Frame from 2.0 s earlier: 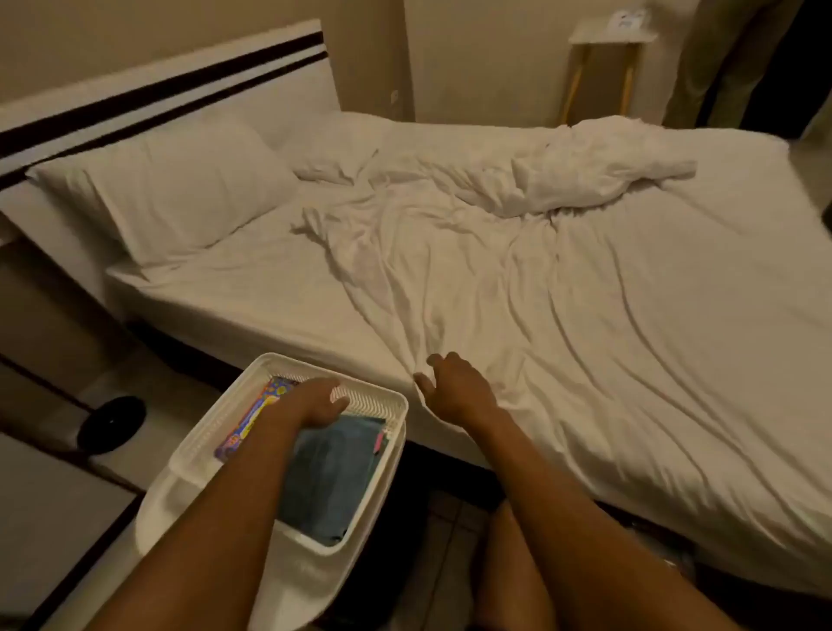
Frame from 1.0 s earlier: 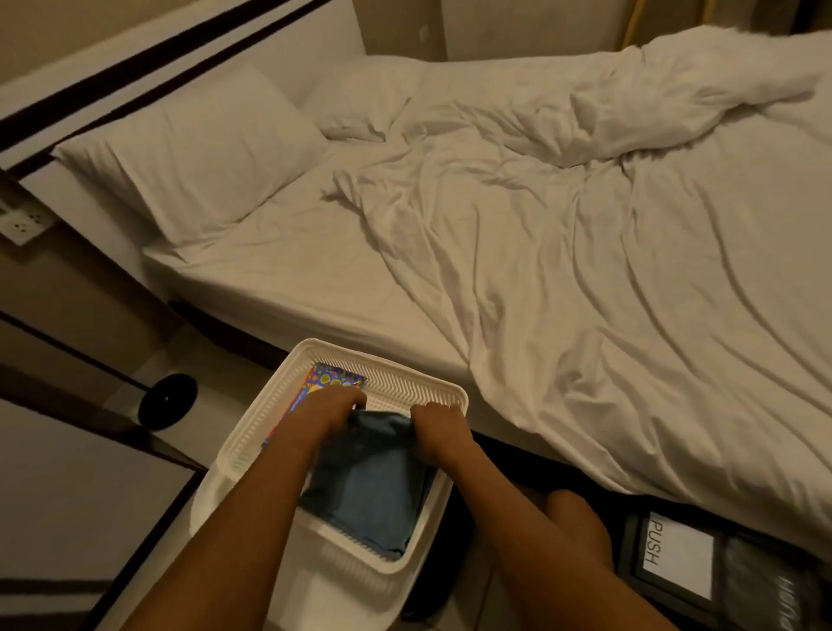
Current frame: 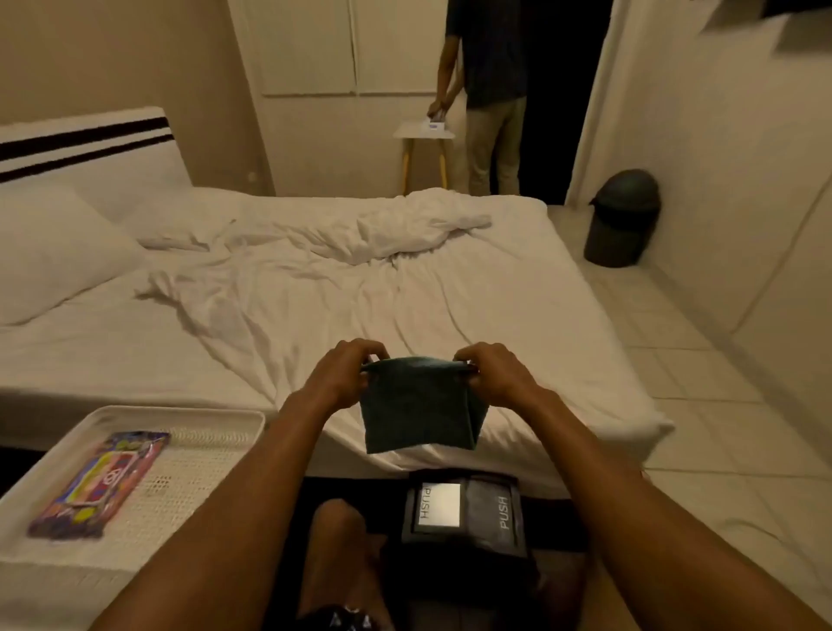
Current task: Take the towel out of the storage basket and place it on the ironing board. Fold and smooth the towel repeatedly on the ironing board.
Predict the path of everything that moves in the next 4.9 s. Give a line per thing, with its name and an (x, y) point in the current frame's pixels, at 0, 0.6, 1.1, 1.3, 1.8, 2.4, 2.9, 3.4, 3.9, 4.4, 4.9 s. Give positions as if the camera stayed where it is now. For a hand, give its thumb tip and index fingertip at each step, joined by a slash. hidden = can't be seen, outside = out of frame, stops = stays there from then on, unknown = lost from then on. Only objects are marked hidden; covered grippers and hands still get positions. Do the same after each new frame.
folded blue towel: (420, 405) (486, 516) (484, 508) (491, 509) (504, 517) (506, 529) (515, 532) (517, 535) (515, 535) (517, 527) (514, 525)
left hand: (371, 378)/(386, 366) (446, 491)/(452, 481) (442, 513)/(442, 491) (433, 516)/(431, 487) (456, 507)/(452, 478) (461, 504)/(460, 476) (463, 515)/(462, 483) stops
right hand: (470, 378)/(453, 375) (529, 497)/(518, 491) (490, 515)/(497, 488) (468, 517)/(475, 484) (489, 521)/(508, 493) (488, 534)/(510, 507) (484, 512)/(494, 482) (483, 520)/(496, 491) (482, 523)/(490, 489) (483, 517)/(489, 483) (482, 517)/(485, 482)

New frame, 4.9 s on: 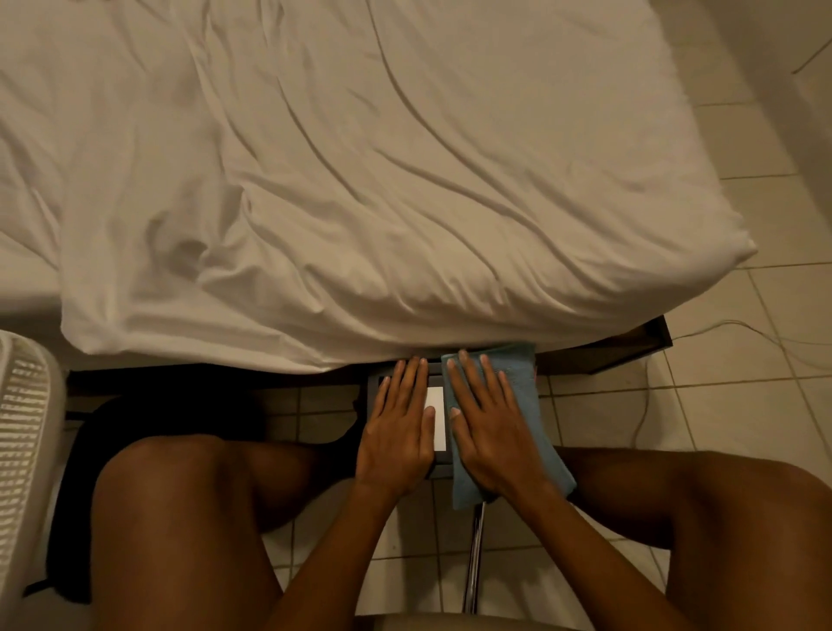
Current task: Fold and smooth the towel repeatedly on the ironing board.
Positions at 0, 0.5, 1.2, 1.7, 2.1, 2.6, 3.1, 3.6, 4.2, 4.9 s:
folded blue towel: (501, 424) (493, 444) (491, 442) (494, 441) (495, 437) (498, 456) (499, 434) (501, 460) (507, 449) (514, 469)
right hand: (454, 410)/(458, 362) (450, 420)/(466, 373) (459, 412)/(484, 369) (460, 415)/(485, 371) (466, 405)/(492, 363) (474, 433)/(506, 393) (482, 399)/(510, 364) (468, 445)/(496, 405) (485, 433)/(510, 395) (487, 460)/(509, 420)

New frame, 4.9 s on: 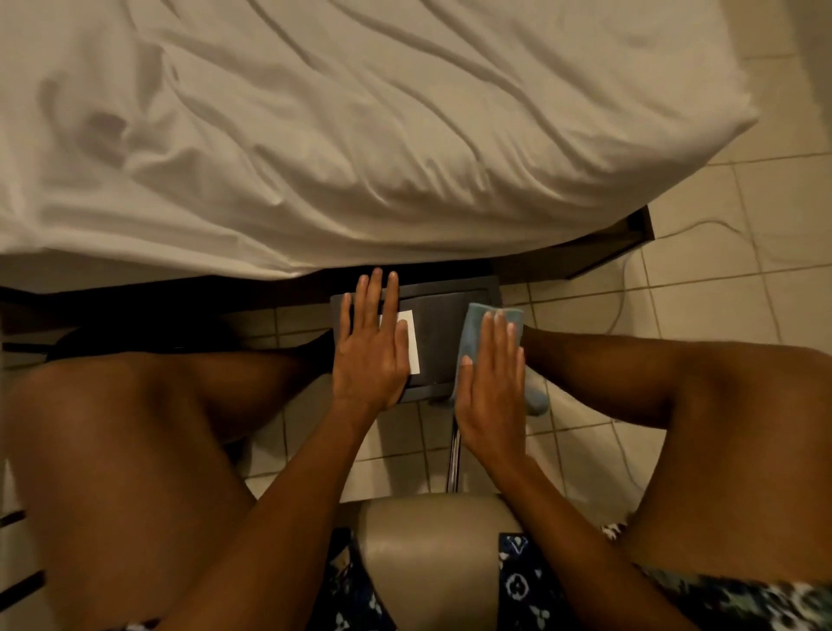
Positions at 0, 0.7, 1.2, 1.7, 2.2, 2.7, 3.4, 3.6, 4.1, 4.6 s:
folded blue towel: (494, 363) (489, 352) (483, 330) (475, 338) (474, 331) (473, 334) (471, 324) (473, 334) (472, 334) (467, 328)
right hand: (468, 356)/(489, 318) (451, 341)/(475, 303) (456, 297)/(470, 258) (430, 329)/(446, 287) (426, 316)/(434, 272) (427, 329)/(436, 284) (437, 300)/(447, 257) (436, 329)/(448, 284) (436, 316)/(451, 273) (433, 300)/(447, 255)

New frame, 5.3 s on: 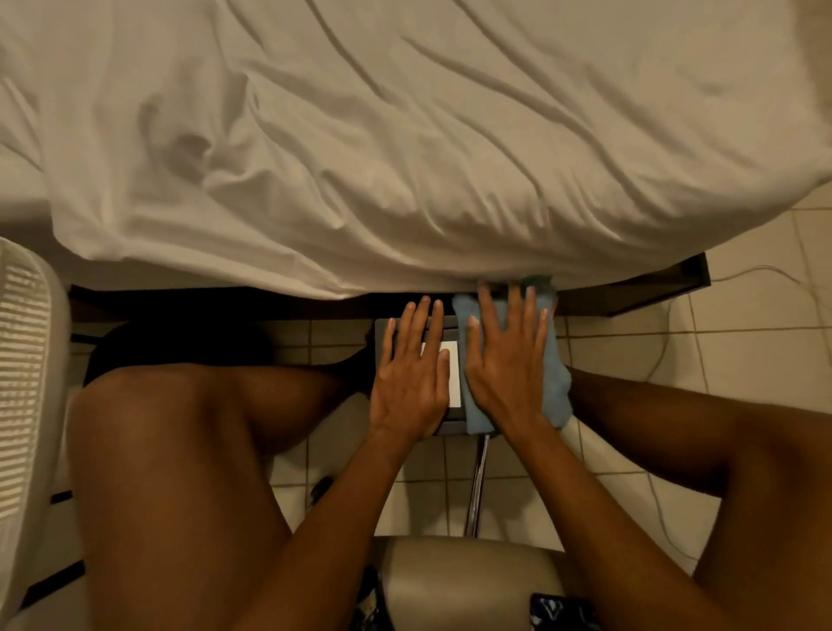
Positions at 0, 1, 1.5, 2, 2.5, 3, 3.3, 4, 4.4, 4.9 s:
folded blue towel: (511, 359) (515, 359) (517, 364) (517, 352) (514, 360) (496, 355) (502, 357) (512, 361) (500, 357) (496, 369)
left hand: (443, 350)/(431, 305) (442, 353)/(430, 306) (443, 351)/(431, 305) (442, 353)/(431, 305) (411, 356)/(394, 315) (404, 355)/(389, 313) stops
right hand: (477, 322)/(494, 284) (479, 334)/(500, 293) (477, 351)/(500, 310) (487, 325)/(511, 288) (475, 343)/(500, 303) (432, 345)/(443, 299) (455, 348)/(465, 302) (472, 352)/(484, 309) (457, 352)/(461, 308) (446, 370)/(458, 325)

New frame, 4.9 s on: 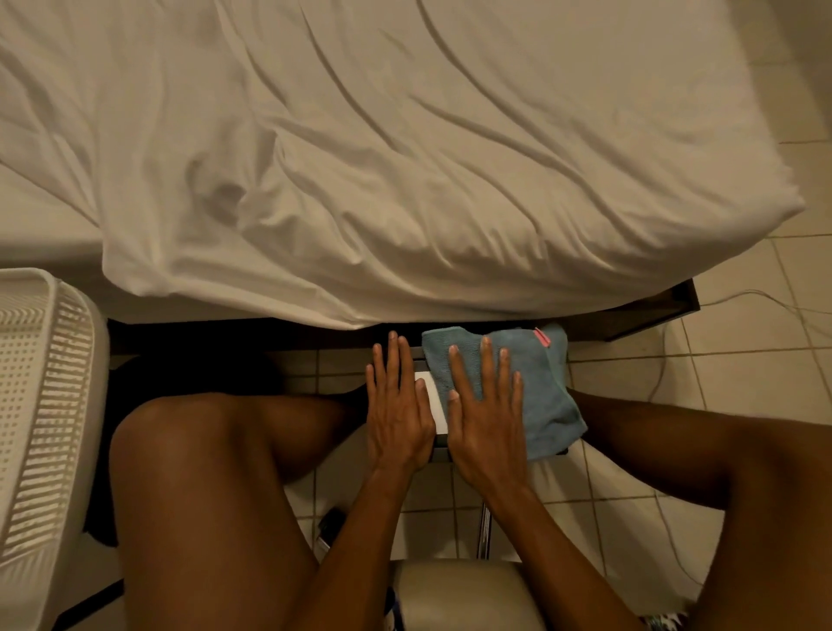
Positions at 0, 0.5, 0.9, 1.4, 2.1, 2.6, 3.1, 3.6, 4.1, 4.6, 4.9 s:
folded blue towel: (503, 392) (504, 405) (517, 407) (526, 396) (527, 400) (526, 404) (526, 418) (536, 401) (539, 408) (543, 393) (540, 398)
left hand: (417, 379)/(399, 340) (413, 376)/(395, 338) (416, 377)/(396, 339) (448, 380)/(431, 338) (452, 382)/(435, 339) (451, 380)/(436, 336) (452, 379)/(437, 336) (452, 381)/(435, 338) stops
right hand: (456, 393)/(465, 351) (450, 419)/(465, 375) (464, 410)/(491, 372) (503, 364)/(526, 324) (504, 375)/(530, 336) (506, 383)/(536, 346) (505, 412)/(533, 375) (533, 368)/(568, 339) (527, 387)/(564, 356) (531, 366)/(571, 339) (525, 371)/(566, 342)

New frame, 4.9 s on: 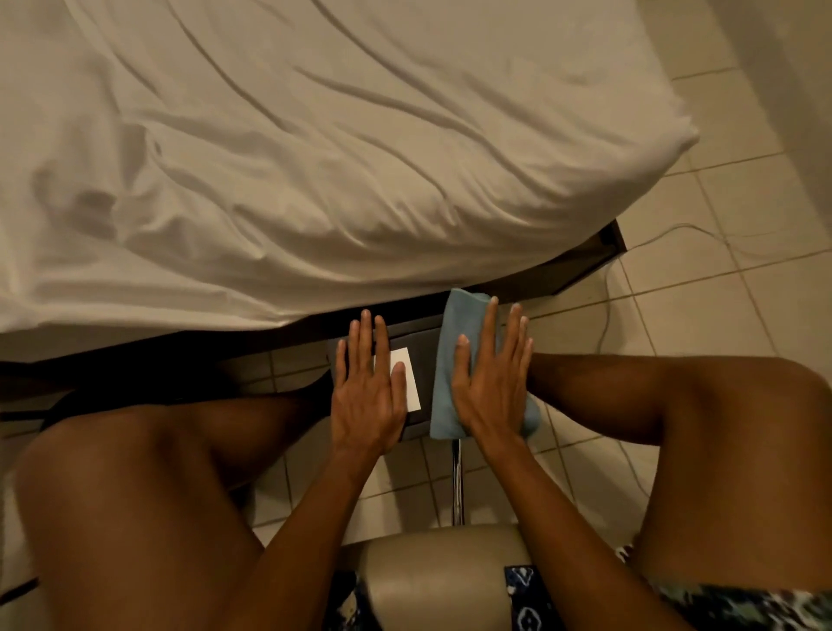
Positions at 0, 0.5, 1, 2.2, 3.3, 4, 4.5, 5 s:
right hand: (461, 342)/(498, 306) (446, 330)/(478, 294) (427, 360)/(457, 317) (425, 345)/(429, 300) (430, 377)/(438, 331) (428, 379)/(434, 331) (434, 364)/(446, 321) (428, 367)/(432, 322)

